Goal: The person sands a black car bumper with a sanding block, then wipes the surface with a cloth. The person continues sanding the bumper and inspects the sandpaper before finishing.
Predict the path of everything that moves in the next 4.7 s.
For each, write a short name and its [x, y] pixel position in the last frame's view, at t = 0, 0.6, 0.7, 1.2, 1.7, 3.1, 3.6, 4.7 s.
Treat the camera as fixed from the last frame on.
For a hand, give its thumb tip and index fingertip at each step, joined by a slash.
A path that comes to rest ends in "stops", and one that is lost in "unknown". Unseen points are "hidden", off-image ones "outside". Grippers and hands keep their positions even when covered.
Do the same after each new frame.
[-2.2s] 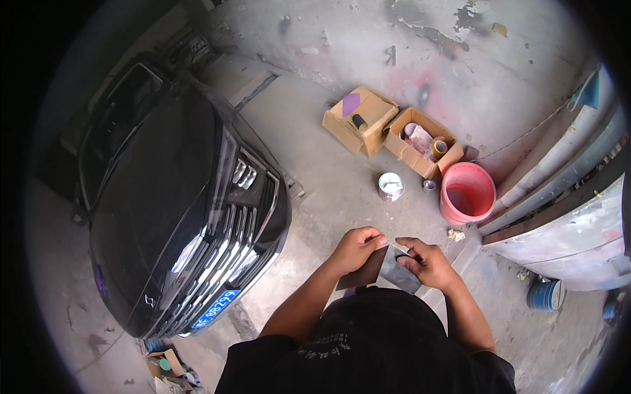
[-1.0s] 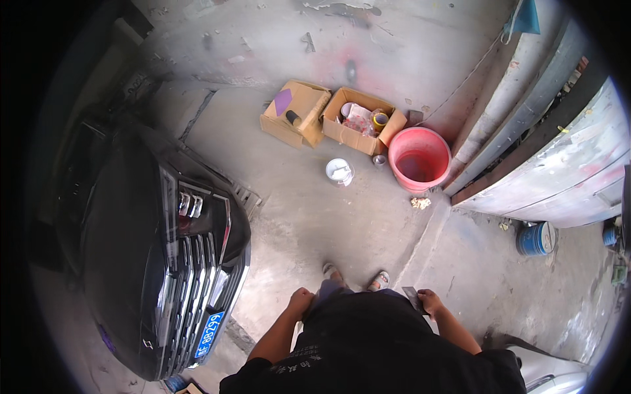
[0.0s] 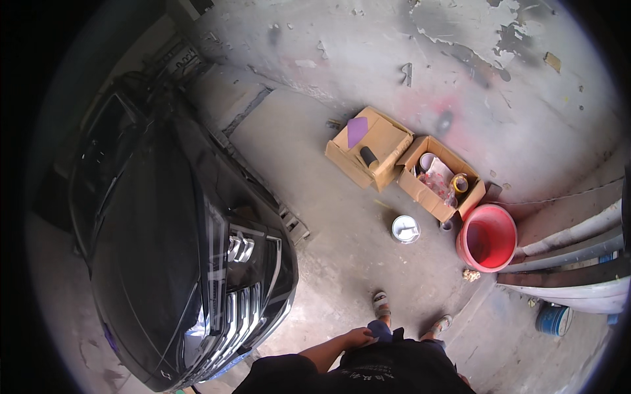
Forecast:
metal putty scraper: hidden hidden hidden hidden [461, 341] [395, 242] [392, 244] [403, 242]
left hand: [372, 341]/[374, 338] [382, 346]/[383, 346] [385, 348]/[382, 346] [394, 354]/[392, 353] [375, 348]/[376, 355] [382, 234]/[384, 236] [366, 235]/[370, 236] [350, 346]/[352, 348]
right hand: [456, 374]/[453, 373] [468, 358]/[464, 355] [474, 356]/[470, 352] [489, 341]/[483, 339] [469, 341]/[467, 337] [400, 243]/[402, 228] [397, 246]/[405, 229] [407, 239]/[408, 227]

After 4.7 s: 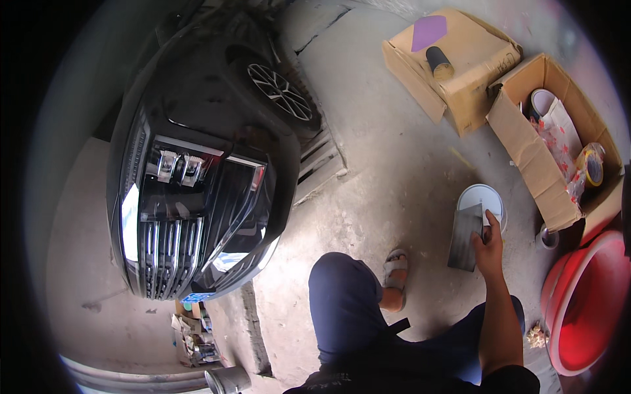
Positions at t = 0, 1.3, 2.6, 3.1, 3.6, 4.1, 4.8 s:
metal putty scraper: [465, 237] [469, 240] [454, 249] [459, 248] [471, 242] [471, 249] [464, 257]
metal putty scraper: hidden hidden hidden hidden [419, 227] [426, 238] [416, 253]
left hand: [317, 350]/[322, 352] [314, 348]/[322, 354] [380, 225]/[383, 220] [445, 231]/[445, 228] [432, 198]/[434, 209] [443, 211]/[443, 212] [447, 234]/[445, 236]
right hand: [475, 236]/[486, 212] [479, 239]/[491, 215] [462, 245]/[475, 218] [469, 242]/[485, 219] [480, 240]/[496, 221] [479, 246]/[496, 225] [468, 254]/[480, 227]

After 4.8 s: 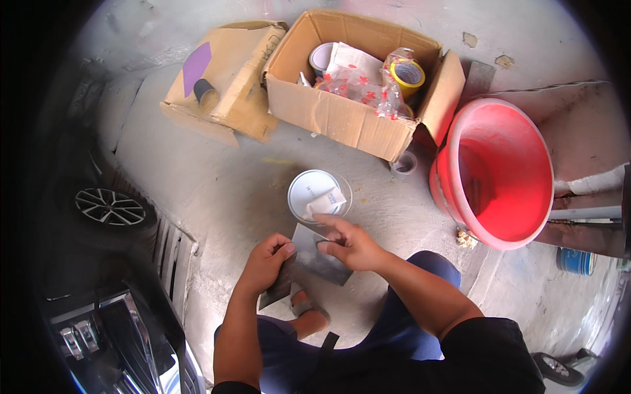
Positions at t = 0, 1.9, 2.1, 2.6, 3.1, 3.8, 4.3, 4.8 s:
metal putty scraper: [321, 254] [252, 280] [256, 275] [261, 269] [263, 269] [272, 256] [275, 243] [287, 235]
metal putty scraper: [278, 284] [240, 314] [242, 307] [249, 304] [253, 303] [255, 288] [249, 271] [256, 280]
white hardener tube: [326, 202] [325, 198] [388, 205] [395, 229] stops
round white can lid: [314, 195] [314, 195] [314, 195] [314, 195] [316, 196] [409, 203] [414, 242] [424, 241]
left hand: [290, 246]/[292, 249] [221, 279]/[222, 281] [225, 272]/[226, 274] [229, 266]/[231, 269] [235, 267]/[234, 268] [243, 249]/[244, 250] [240, 237]/[242, 239] [255, 246]/[256, 247]
right hand: [322, 249]/[315, 218] [342, 205]/[328, 179] [390, 215]/[394, 188] [390, 210]/[393, 196] [344, 190]/[350, 172] [426, 209]/[426, 184] [418, 240]/[420, 224] [297, 242]/[290, 220]

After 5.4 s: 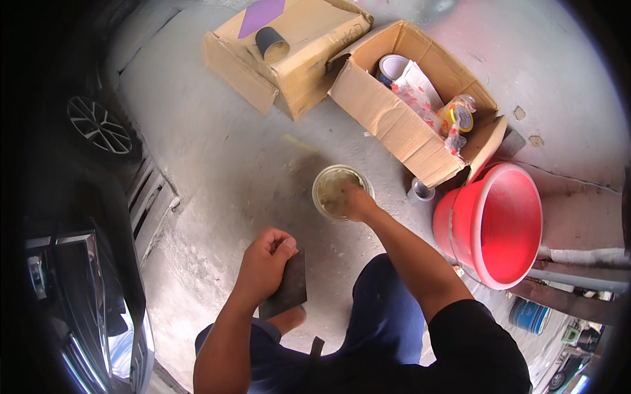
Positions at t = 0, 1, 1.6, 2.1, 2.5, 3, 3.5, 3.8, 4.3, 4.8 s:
metal putty scraper: [339, 194] [338, 192] [347, 195] [374, 185] [416, 203] [404, 259] [387, 237] [375, 215] [432, 203] [365, 223]
metal putty scraper: [286, 286] [295, 306] [295, 302] [299, 254] [330, 242] [339, 257] [340, 260] [340, 255] [322, 210] [330, 209]
left hand: [291, 241]/[292, 243] [296, 262]/[296, 261] [297, 258]/[296, 261] [293, 233]/[293, 230] [321, 228]/[326, 210] [325, 260]/[338, 217] [320, 263]/[329, 221] [321, 257]/[329, 214] [311, 226]/[302, 188] [324, 244]/[313, 201]
right hand: [344, 201]/[342, 185] [353, 200]/[341, 200] [360, 190]/[343, 188] [395, 193]/[379, 177] [442, 223]/[437, 199] [429, 266]/[452, 273] [418, 253]/[417, 250] [417, 244]/[406, 233] [448, 225]/[462, 175] [380, 228]/[386, 178]

